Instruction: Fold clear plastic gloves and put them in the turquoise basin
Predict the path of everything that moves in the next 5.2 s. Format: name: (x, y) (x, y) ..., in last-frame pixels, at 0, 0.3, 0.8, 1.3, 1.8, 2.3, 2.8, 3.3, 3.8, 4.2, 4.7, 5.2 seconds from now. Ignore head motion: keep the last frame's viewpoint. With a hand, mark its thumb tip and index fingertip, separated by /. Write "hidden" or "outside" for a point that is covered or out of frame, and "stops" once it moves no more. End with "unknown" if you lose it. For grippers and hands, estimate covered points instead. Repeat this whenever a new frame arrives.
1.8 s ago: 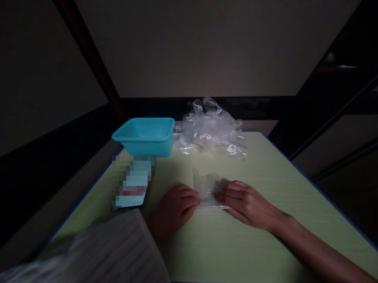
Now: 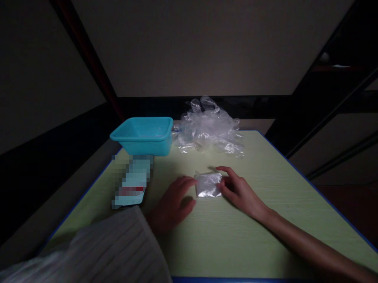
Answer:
left hand: (191, 199)/(200, 184) (200, 221)/(211, 191) unknown
right hand: (218, 183)/(214, 170) (217, 183)/(212, 171) (212, 198)/(202, 179) (208, 208)/(202, 182) (210, 206)/(202, 181) (210, 211)/(202, 182) (211, 213)/(203, 181) (204, 216)/(196, 181) (216, 195)/(209, 170) (214, 198)/(209, 195) (216, 194)/(210, 195) (216, 187)/(215, 194)

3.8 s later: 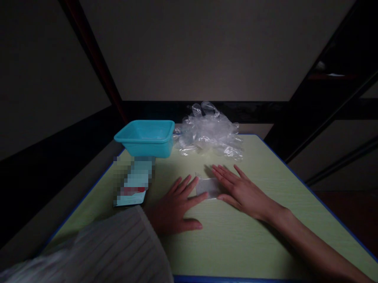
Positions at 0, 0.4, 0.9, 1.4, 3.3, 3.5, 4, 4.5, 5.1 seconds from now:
folded clear plastic glove: (209, 188) (208, 188) (208, 188) (204, 190) hidden (218, 170) (199, 202) (200, 208) (203, 202)
right hand: (215, 197)/(209, 172) (213, 200)/(208, 198) (215, 196)/(209, 197) (215, 189)/(214, 196) unknown

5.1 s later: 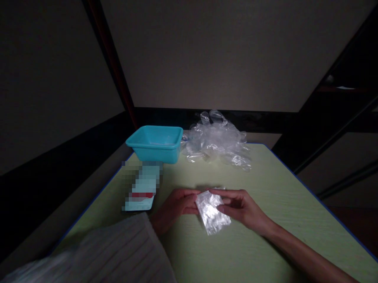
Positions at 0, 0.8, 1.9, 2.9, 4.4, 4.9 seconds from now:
folded clear plastic glove: (213, 211) hidden (215, 210) (237, 207) (220, 203) (217, 210)
turquoise plastic basin: (156, 143) (156, 143) (153, 142) (174, 147) (232, 210) (230, 208)
left hand: (204, 195)/(205, 195) (168, 158)/(165, 152) (165, 156)/(159, 148) (180, 164)/(178, 166) (212, 239)/(219, 238) (209, 230)/(217, 228)

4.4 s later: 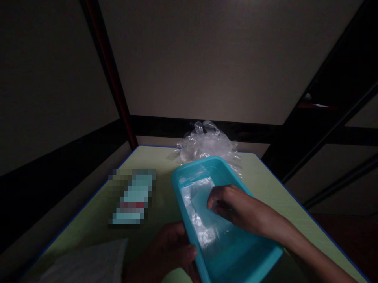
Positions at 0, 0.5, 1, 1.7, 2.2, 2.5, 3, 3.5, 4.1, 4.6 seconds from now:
folded clear plastic glove: (211, 214) (208, 221) (206, 222) (207, 225) (208, 223) (200, 190) (165, 151) (156, 151) hidden hidden
turquoise plastic basin: (221, 222) (220, 220) (219, 220) (218, 220) (216, 214) (200, 183) (153, 144) (142, 149) stops
left hand: (201, 253)/(209, 251) (199, 243)/(207, 241) (198, 240)/(206, 243) (199, 239)/(203, 240) (195, 230)/(200, 230) (186, 202)/(188, 202) (158, 158)/(155, 162) (149, 156)/(148, 159) (149, 157)/(148, 159) (147, 161)/(146, 167)
right hand: (216, 208)/(208, 207) (212, 209)/(201, 200) (208, 213)/(199, 197) (209, 216)/(203, 206) (222, 175)/(217, 177) (250, 165)/(248, 164) (224, 186)/(218, 183) (222, 191)/(215, 188) (220, 191)/(214, 188) (219, 178)/(218, 167)

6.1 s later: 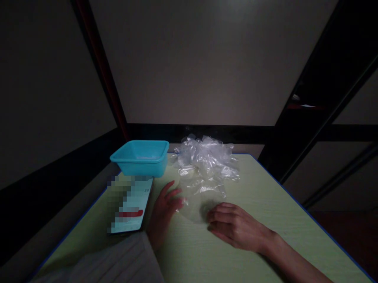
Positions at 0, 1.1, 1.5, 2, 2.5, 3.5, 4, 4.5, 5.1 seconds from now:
clear plastic glove: (201, 193) (203, 198) (202, 209) (207, 219) (203, 230) (203, 236) (203, 234) (204, 234) (206, 227)
left hand: (184, 199)/(176, 185) (190, 231)/(196, 244) (184, 215)/(188, 221) (190, 243)/(195, 256) (204, 279)/(213, 271) outside/(228, 257) outside/(229, 261) outside/(230, 260) (206, 277)/(215, 234)
right hand: (210, 229)/(213, 234) (222, 196)/(219, 202) (212, 242)/(204, 211) (230, 186)/(221, 185) (223, 198)/(209, 196) (216, 192)/(215, 178) (200, 225)/(187, 207) (203, 210)/(195, 192) (206, 209)/(201, 189)

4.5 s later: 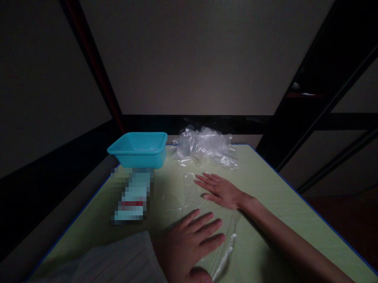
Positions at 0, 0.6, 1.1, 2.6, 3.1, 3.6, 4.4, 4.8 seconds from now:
clear plastic glove: (204, 219) (206, 213) (203, 204) (211, 213) (216, 221) (213, 218) (215, 218) (214, 213)
left hand: outside/(229, 240) (207, 255)/(214, 218) (187, 207)/(191, 191) (191, 247)/(196, 197) (198, 222)/(200, 195) (195, 218)/(194, 190) (195, 223)/(200, 197) (199, 241)/(199, 195)
right hand: (202, 198)/(194, 182) (205, 196)/(200, 178) (220, 186)/(218, 175) (214, 194)/(212, 173) (206, 197)/(201, 177) (203, 197)/(202, 176) (201, 205)/(197, 183) (207, 197)/(203, 176)

